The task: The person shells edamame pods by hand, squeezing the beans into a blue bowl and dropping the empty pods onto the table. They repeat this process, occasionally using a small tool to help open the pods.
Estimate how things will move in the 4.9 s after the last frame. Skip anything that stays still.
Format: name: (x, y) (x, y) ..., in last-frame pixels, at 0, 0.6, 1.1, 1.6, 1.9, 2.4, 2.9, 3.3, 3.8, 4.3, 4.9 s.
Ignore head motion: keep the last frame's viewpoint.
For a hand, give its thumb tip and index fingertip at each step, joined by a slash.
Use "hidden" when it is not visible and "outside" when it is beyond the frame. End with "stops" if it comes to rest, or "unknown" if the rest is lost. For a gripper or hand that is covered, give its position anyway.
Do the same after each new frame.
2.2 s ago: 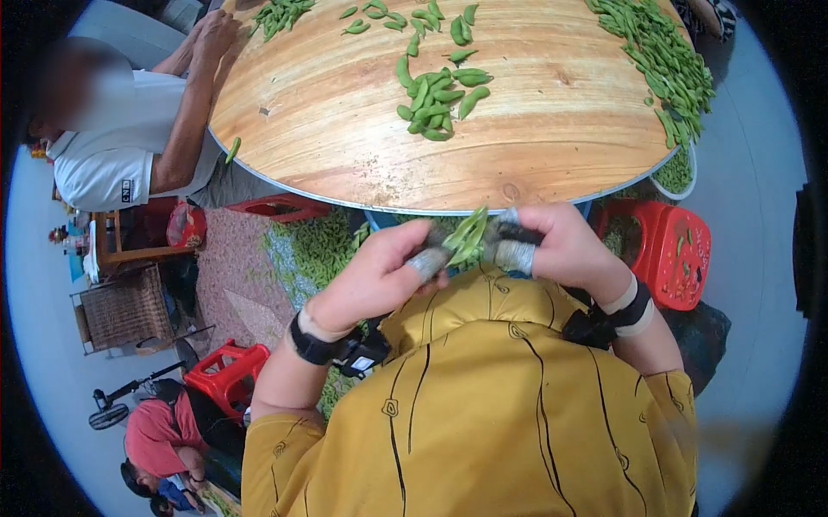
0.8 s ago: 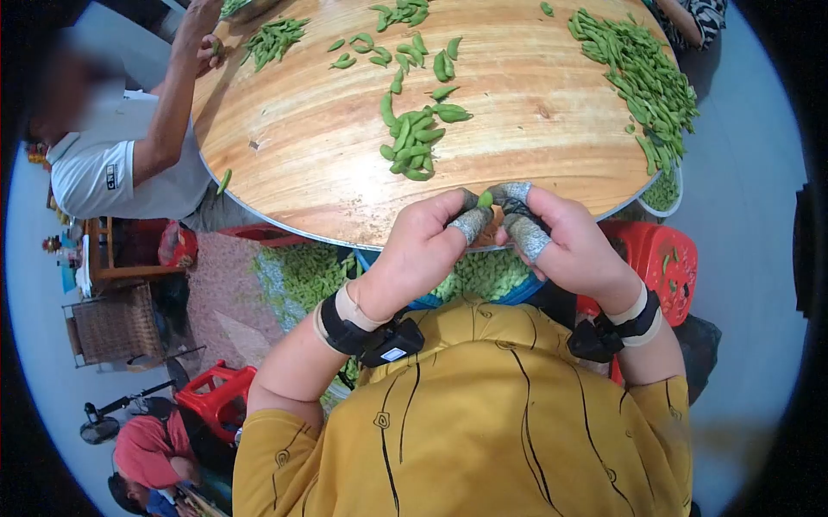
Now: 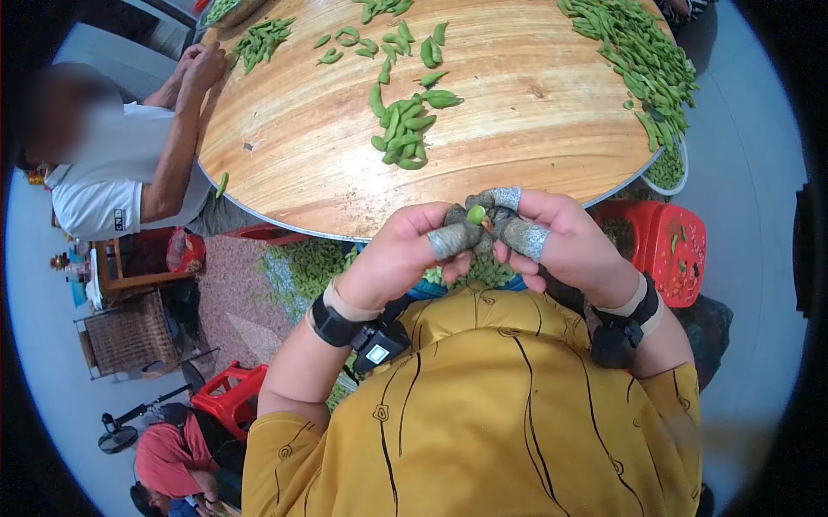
green edamame pod: (477, 215) (477, 227) (476, 253) (458, 273) (466, 286) hidden hidden hidden hidden hidden hidden
green edamame pod: (444, 102) (444, 102) (444, 102) (444, 102) (444, 102) (459, 124) (476, 152) (461, 178) (478, 202) (480, 219) (442, 240)
left hand: (471, 233)/(484, 230) (468, 240)/(483, 253) (458, 272)/(479, 267) (444, 270)/(442, 261) (455, 279)/(462, 284) (381, 300)/(364, 285) (456, 199)/(462, 186) (457, 199)/(469, 195) (454, 217)/(457, 202) (457, 223)/(476, 228) (434, 249)/(440, 269)
right hand: (502, 228)/(473, 209) (509, 251)/(478, 224) (492, 256)/(490, 237) (475, 267)/(481, 252) (470, 269)/(468, 273) (442, 112)/(451, 106) (481, 148)/(486, 148) (515, 210)/(488, 180) (503, 218)/(474, 199) (489, 237)/(479, 212) (474, 239)/(480, 220)

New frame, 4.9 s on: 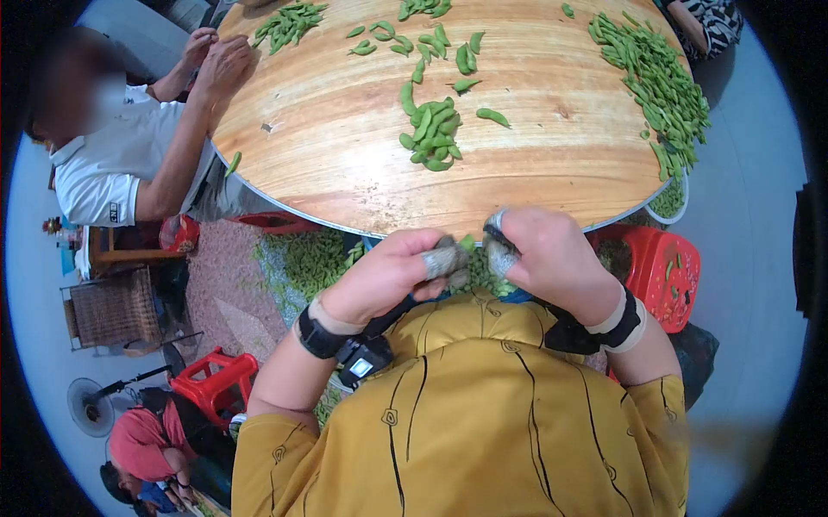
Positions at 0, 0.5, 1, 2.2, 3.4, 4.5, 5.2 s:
green edamame pod: (493, 116) (504, 165) (513, 216) (510, 235) (520, 233) (485, 246) (433, 303)
left hand: (460, 253)/(463, 273) (412, 271)/(398, 256) (494, 222)/(506, 224) (493, 251)/(489, 241) (502, 251)/(499, 237) (444, 266)/(457, 259) (415, 310)/(413, 295)
right hand: (497, 247)/(505, 229) (486, 120)/(491, 111) (520, 200)/(507, 197) (523, 244)/(499, 233) (536, 252)/(511, 240) (515, 276)/(516, 256) (494, 286)/(493, 268)

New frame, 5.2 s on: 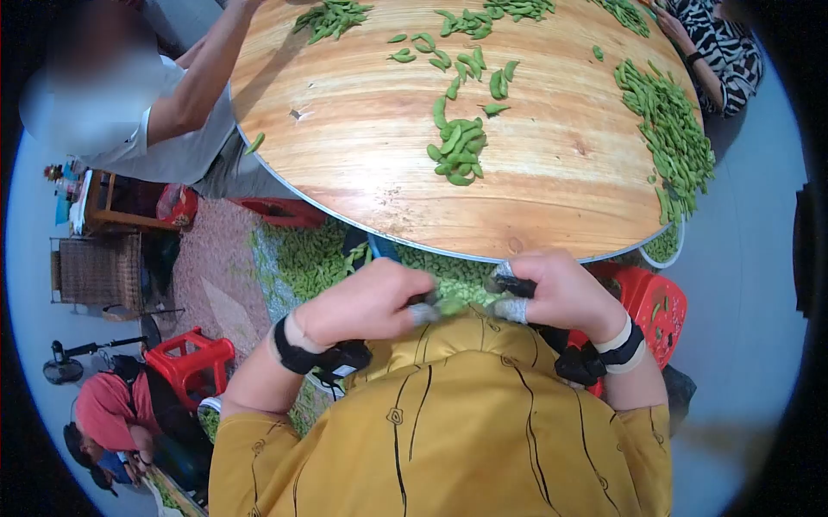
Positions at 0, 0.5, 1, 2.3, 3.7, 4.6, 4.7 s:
green edamame pod: hidden hidden (495, 215) (500, 231) (501, 223) (508, 254) (502, 260)
left hand: (422, 313)/(422, 298) (403, 280)/(395, 263) (470, 219)/(493, 233) (482, 254)/(488, 229) (487, 216)/(501, 205) (498, 266)/(514, 215) (493, 274)/(507, 223)
right hand: (501, 299)/(502, 282) (471, 163)/(482, 151) (510, 209)/(499, 207) (520, 239)/(500, 231) (526, 248)/(505, 233) (524, 258)/(517, 241) (521, 261)/(516, 244)

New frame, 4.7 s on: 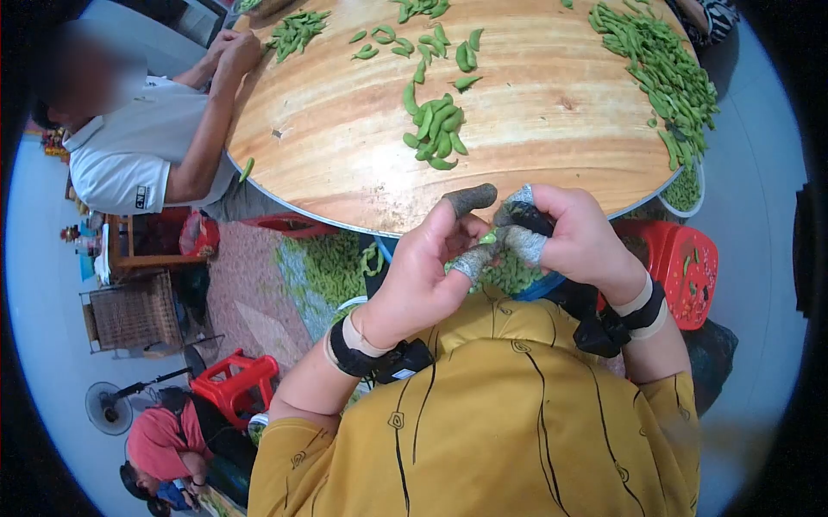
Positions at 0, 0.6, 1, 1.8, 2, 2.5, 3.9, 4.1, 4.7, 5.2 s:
green edamame pod: (489, 239) (492, 256) (447, 268) hidden hidden hidden hidden hidden hidden hidden
green edamame pod: (442, 164) (442, 164) (442, 164) (455, 180) (459, 184) (468, 196) (500, 218) (496, 207) (496, 229) (494, 207)
left hand: (481, 255)/(487, 199) (468, 264)/(476, 219) (415, 278)/(436, 251) (416, 202)/(425, 179) (415, 200)/(424, 180) (457, 214)/(458, 176) (476, 220)/(501, 187) (480, 211)/(495, 175) (476, 237)/(500, 192) (469, 237)/(472, 213)
right hand: (510, 237)/(504, 220) (510, 261)/(520, 247) (495, 274)/(497, 258) (478, 189)/(481, 174) (510, 203)/(498, 194) (514, 235)/(488, 203) (510, 239)/(487, 221) (520, 228)/(496, 216) (506, 238)/(492, 231) (504, 215)/(500, 209)

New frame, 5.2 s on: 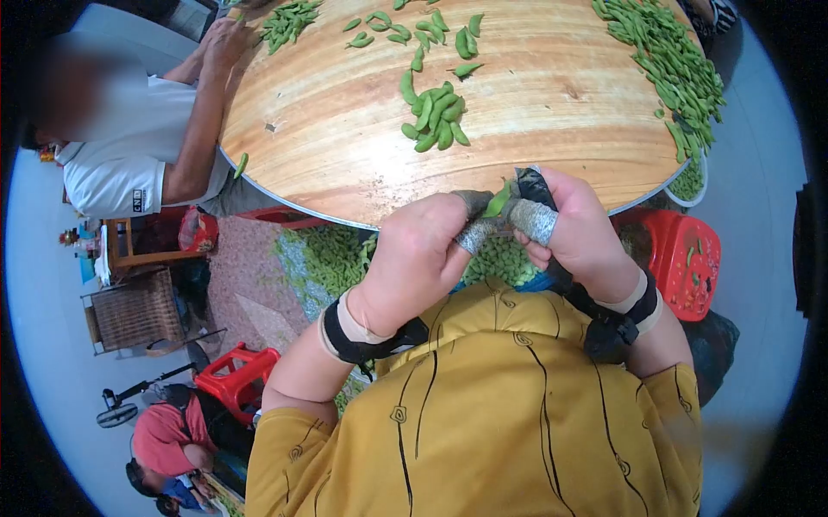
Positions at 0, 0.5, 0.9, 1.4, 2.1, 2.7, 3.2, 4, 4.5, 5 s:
green edamame pod: (498, 202) (503, 225) (506, 213) (364, 255) hidden hidden hidden hidden hidden hidden
green edamame pod: (459, 133) (459, 133) (459, 133) (459, 133) (517, 200) (499, 170) (510, 192) (493, 202) (496, 253) (490, 265)
left hand: (472, 235)/(475, 210) (479, 226)/(497, 238) (468, 245)/(477, 226) (358, 295)/(360, 289) (490, 195)/(509, 210) (489, 200)/(502, 194) (490, 218)/(493, 211) (486, 225)/(497, 224) (477, 276)/(484, 274) (475, 284)/(469, 275)
right hand: (509, 212)/(504, 205) (525, 228)/(518, 218) (509, 233)/(507, 220) (489, 251)/(493, 236) (520, 187)/(512, 181) (545, 212)/(510, 186) (538, 214)/(507, 192) (526, 230)/(505, 211) (516, 266)/(522, 245) (509, 283)/(508, 272)

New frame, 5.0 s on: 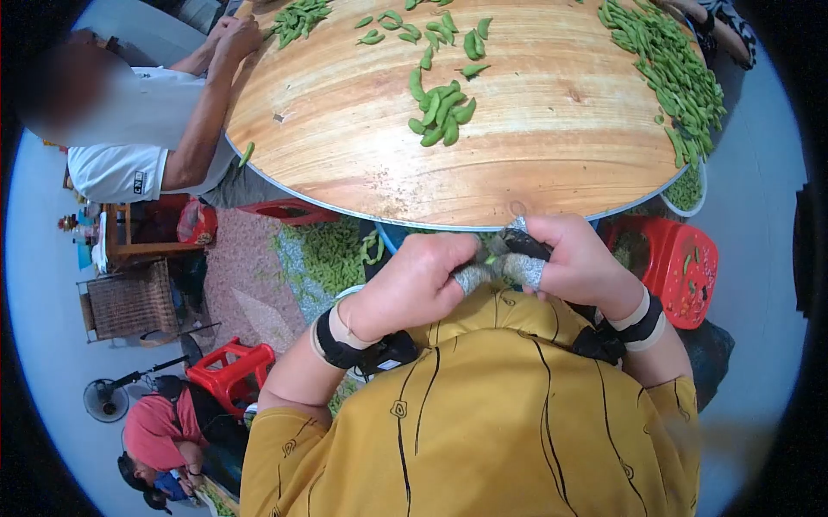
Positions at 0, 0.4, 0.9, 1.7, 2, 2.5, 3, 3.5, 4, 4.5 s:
green edamame pod: (492, 258) (459, 264) hidden hidden hidden hidden hidden hidden hidden hidden
green edamame pod: (464, 112) (464, 112) (468, 134) (474, 170) (482, 180) (494, 206) (493, 219) (438, 261) hidden hidden
green edamame pod: hidden hidden hidden (467, 117) (467, 117) (467, 117) (467, 117) (467, 117) (470, 115) (482, 155)
left hand: (477, 275)/(471, 266) (441, 277)/(437, 268) (399, 269)/(382, 261) (462, 192)/(476, 191) (472, 199)/(485, 196) (480, 223)/(483, 217) (461, 213)/(485, 219) (430, 271)/(418, 280) (428, 238)/(422, 231) (475, 178)/(492, 173)
right hand: (510, 274)/(509, 264) (490, 271)/(491, 250) (465, 122)/(474, 106) (522, 201)/(505, 201) (525, 225)/(494, 185) (520, 230)/(488, 197) (505, 225)/(496, 213) (491, 249)/(489, 232) (489, 125)/(496, 111) (527, 193)/(504, 158)

